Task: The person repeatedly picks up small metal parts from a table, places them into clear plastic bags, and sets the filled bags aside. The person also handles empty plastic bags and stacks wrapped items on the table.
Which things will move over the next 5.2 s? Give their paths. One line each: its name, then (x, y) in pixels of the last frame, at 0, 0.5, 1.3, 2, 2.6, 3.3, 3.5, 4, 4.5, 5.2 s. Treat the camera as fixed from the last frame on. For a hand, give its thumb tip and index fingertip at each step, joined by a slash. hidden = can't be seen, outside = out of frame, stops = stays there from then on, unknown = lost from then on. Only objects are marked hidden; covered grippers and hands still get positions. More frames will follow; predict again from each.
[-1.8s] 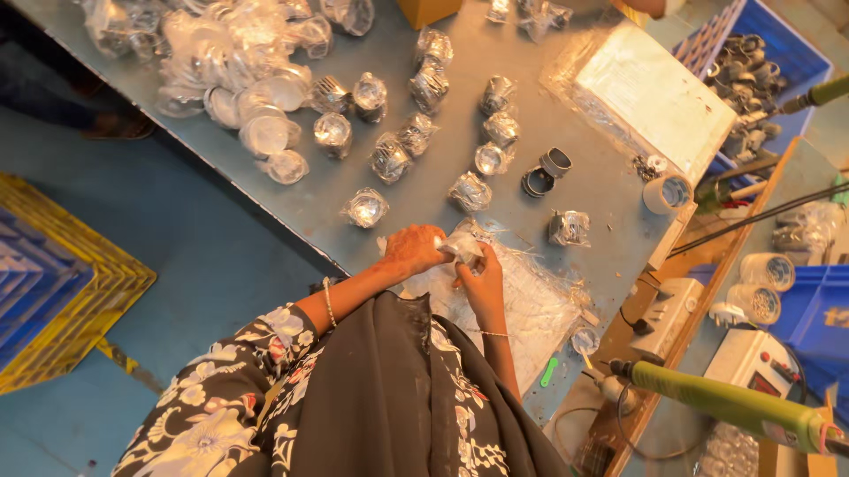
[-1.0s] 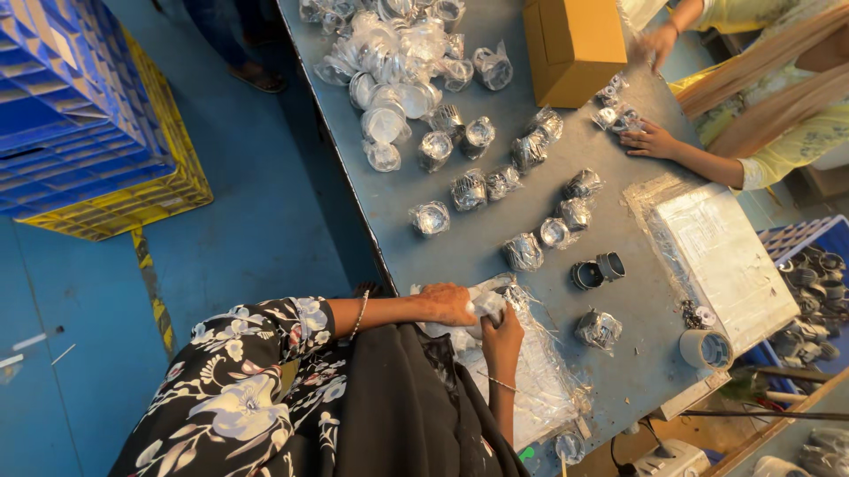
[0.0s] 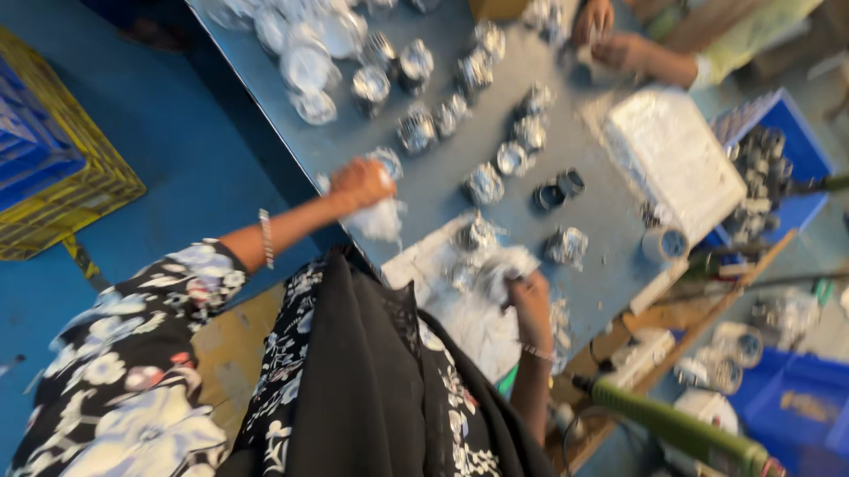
bunch of empty clear plastic bags: (374, 212) (403, 251) (380, 148) (361, 72) (327, 34) (388, 110) (391, 146) (398, 169) (389, 172) (361, 172)
dark gray metal ring: (507, 276) (466, 227) (426, 153) (532, 230) (534, 207) stops
dark gray metal ring: outside outside outside outside outside (450, 76) (440, 125) (440, 168) (432, 171) (414, 169)
left hand: (399, 193)/(391, 190) (445, 239)/(434, 226) (396, 134)/(401, 143) (340, 50)/(350, 48) (312, 20)/(312, 17) (424, 108)/(426, 97) (429, 154)/(429, 133) (437, 178)/(442, 165) (420, 175)/(419, 165) (405, 160)/(394, 168)
right hand: (506, 273)/(499, 274) (456, 236)/(478, 224) (419, 183)/(437, 157) (535, 243)/(543, 251) (421, 27)/outside (452, 110)/(459, 106) (460, 151)/(451, 143) (455, 182)/(433, 183) (456, 181)/(433, 183) (441, 171)/(413, 163)

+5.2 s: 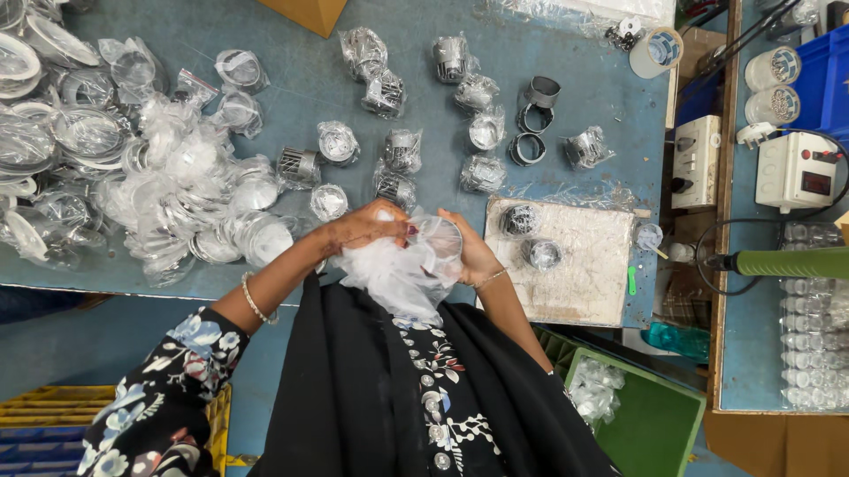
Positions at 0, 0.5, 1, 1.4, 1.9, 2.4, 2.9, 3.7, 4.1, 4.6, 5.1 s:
bunch of empty clear plastic bags: (391, 274) (393, 281) (388, 274) (379, 236) (405, 243) (395, 241) (399, 237) (388, 254) (393, 259) (312, 222) (318, 227)
dark gray metal ring: (436, 242) (413, 248) (409, 253) (430, 224) (426, 221) (433, 227) (418, 225) (407, 210) (426, 208) (544, 123) (534, 128)
left hand: (411, 231)/(406, 241) (401, 241)/(397, 252) (389, 240)/(378, 236) (372, 203)/(367, 206) (405, 216)/(401, 219) (389, 211)/(385, 213) (382, 199)/(375, 209) (395, 222)/(397, 214) (407, 240)/(409, 233) (308, 194)/(298, 204) (296, 218)/(289, 206)
right hand: (442, 207)/(415, 222) (415, 251)/(414, 223) (430, 249)/(438, 247) (470, 236)/(471, 231) (431, 218)/(426, 202) (420, 231)/(422, 231) (419, 220)/(409, 221) (430, 222)/(420, 219) (455, 195)/(446, 208) (535, 138)/(537, 135) (329, 116)/(314, 98)

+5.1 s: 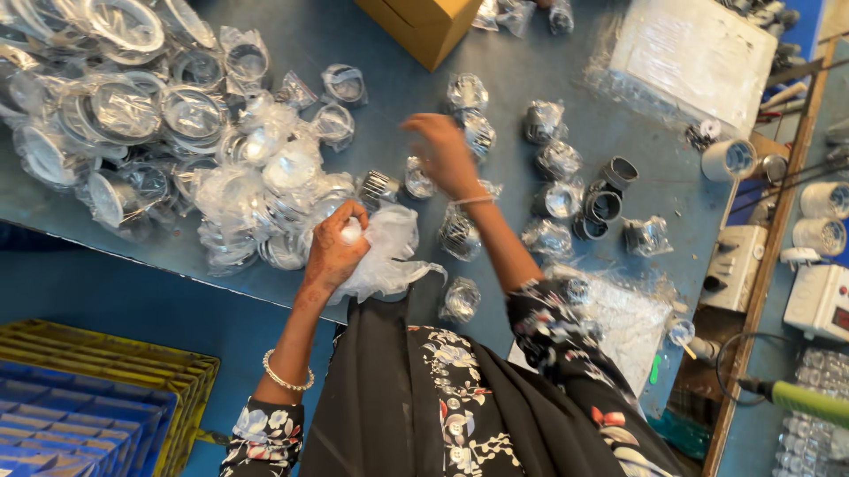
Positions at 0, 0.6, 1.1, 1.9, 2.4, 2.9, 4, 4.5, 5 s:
bunch of empty clear plastic bags: (382, 254) (379, 251) (458, 319) (441, 318) (438, 320) (441, 302) (442, 285) (421, 308) (448, 330)
dark gray metal ring: (333, 125) (387, 158) (498, 269) (493, 290) (484, 301) (545, 290) (573, 310) (622, 235) (616, 243)
left hand: (363, 240)/(360, 228) (362, 200)/(363, 200) (478, 283)/(489, 258) (457, 283)/(452, 262) (463, 283)/(473, 257) (450, 257)/(459, 246) (443, 262)/(446, 247) (424, 279)/(427, 256) (439, 335)/(448, 303)
right hand: (417, 148)/(409, 128) (403, 162)/(396, 163) (541, 267)/(510, 246) (537, 291)/(547, 269) (495, 294)/(492, 266) (537, 289)/(521, 269) (600, 310)/(575, 296) (598, 228)/(610, 223) (369, 137)/(365, 103)

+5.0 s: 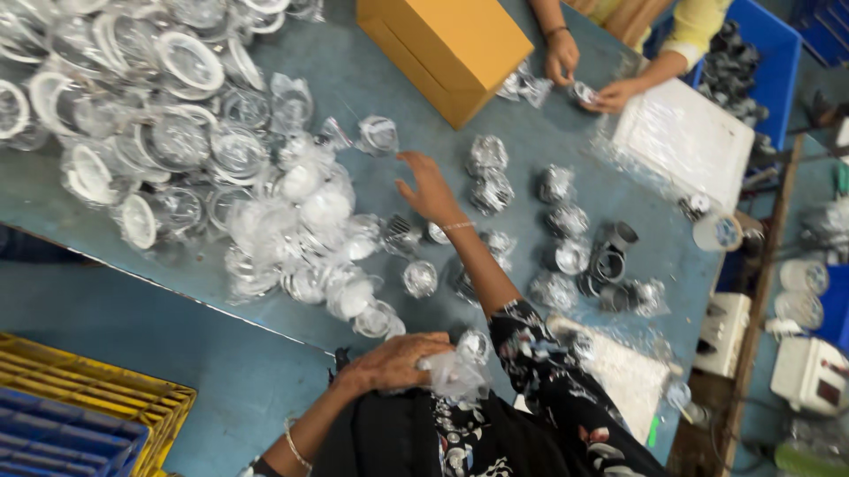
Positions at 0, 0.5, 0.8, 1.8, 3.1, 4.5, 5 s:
bunch of empty clear plastic bags: (454, 375) (436, 352) (432, 328) (435, 368) (433, 380) (399, 365) (441, 346)
dark gray metal ring: (378, 135) (391, 169) (467, 255) (469, 333) (482, 336) (487, 341) (508, 358)
small black ring: hidden (386, 185) (376, 203) stops
left hand: (444, 379)/(455, 347) (437, 339)/(440, 309) (432, 304)/(428, 279) (452, 328)/(455, 318) (441, 360)/(454, 355) (419, 332)/(428, 330) (467, 326)/(470, 322)
right hand: (393, 181)/(394, 150) (395, 173)/(399, 173) (495, 259)/(476, 242) (515, 299)/(502, 306) (490, 326)/(480, 319) (496, 328)/(503, 310) (513, 346)/(520, 325)

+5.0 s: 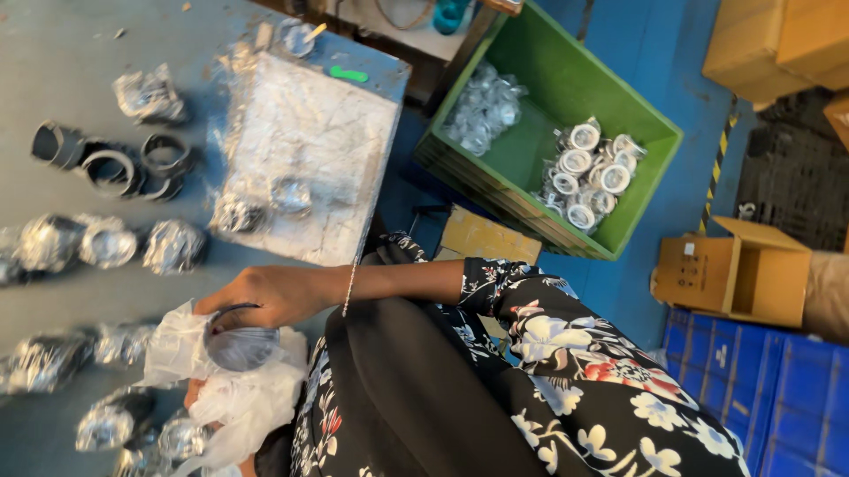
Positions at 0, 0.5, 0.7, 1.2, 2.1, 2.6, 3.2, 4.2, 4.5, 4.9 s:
bunch of empty clear plastic bags: (248, 404) (251, 359) (282, 339) (298, 309) (305, 280) (291, 285) (309, 274) (283, 283) (295, 283) (205, 327)
dark gray metal ring: (240, 339) (231, 285) (246, 285) (272, 246) (261, 248) (256, 257) (273, 236) (275, 267) (253, 255) (209, 195)
left hand: (215, 387)/(222, 366) (196, 361)/(203, 342) (232, 334)/(237, 316) (262, 301)/(267, 285) (237, 266)/(246, 250) (225, 265)/(226, 258) (240, 258)/(247, 248) (248, 260)/(251, 270) (268, 278)/(258, 266) (188, 330)/(173, 317)
right hand: (225, 335)/(201, 322) (222, 274)/(201, 259) (242, 273)/(220, 263) (263, 231)/(241, 228) (263, 224)/(238, 217) (262, 235)/(248, 236) (281, 238)/(242, 218) (276, 249)/(262, 254) (247, 241)/(223, 236) (244, 192)/(236, 182)

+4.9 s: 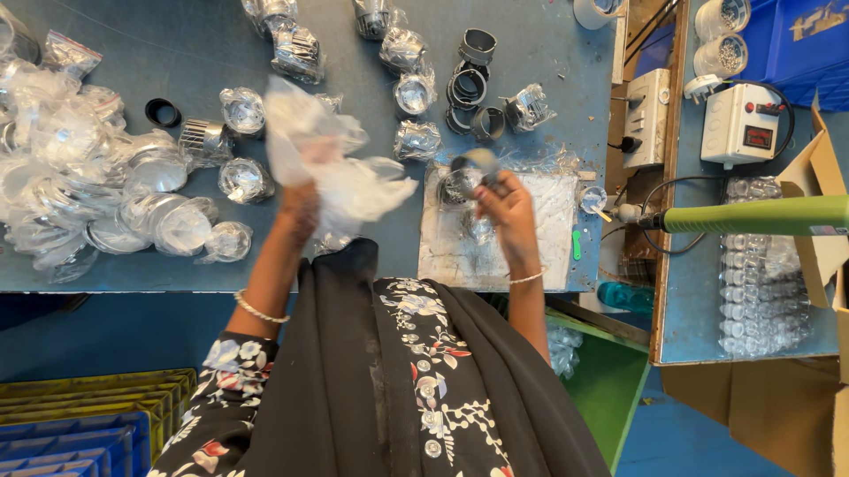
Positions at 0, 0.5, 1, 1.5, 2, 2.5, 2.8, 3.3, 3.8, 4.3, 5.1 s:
bunch of empty clear plastic bags: (338, 172) (198, 195) (147, 214) (164, 220) (148, 195) (114, 218) (112, 213) (118, 214) (45, 226) (7, 233) (9, 215)
dark gray metal ring: (475, 172) (476, 152) (467, 154) stops
small black ring: (163, 113) (163, 113) (163, 113) (179, 117) (163, 39) hidden hidden hidden hidden hidden hidden
small clear packet of parts: (70, 54) (70, 54) (70, 54) (70, 54) (70, 54) (70, 54) (68, 51) (147, 61) outside outside hidden
white round part in clear bag: hidden hidden hidden hidden hidden hidden (98, 103) (98, 103) (98, 103) (98, 103) (213, 61)
left hand: (336, 161)/(342, 144) (166, 192)/(172, 189) (97, 209)/(98, 210) (119, 205)/(115, 208) (115, 182)/(108, 186) (71, 220)/(56, 216) (64, 212)/(57, 220) (72, 213)/(63, 220) (8, 220)/outside outside outside
right hand: (477, 193)/(481, 183) (478, 150)/(481, 146) (225, 129)/(219, 121) (159, 116)/(187, 122) (139, 57)/(182, 57) outside (136, 100)/(72, 63) (170, 77)/(174, 65) outside (173, 140)/(133, 108) (251, 89)/(244, 81)

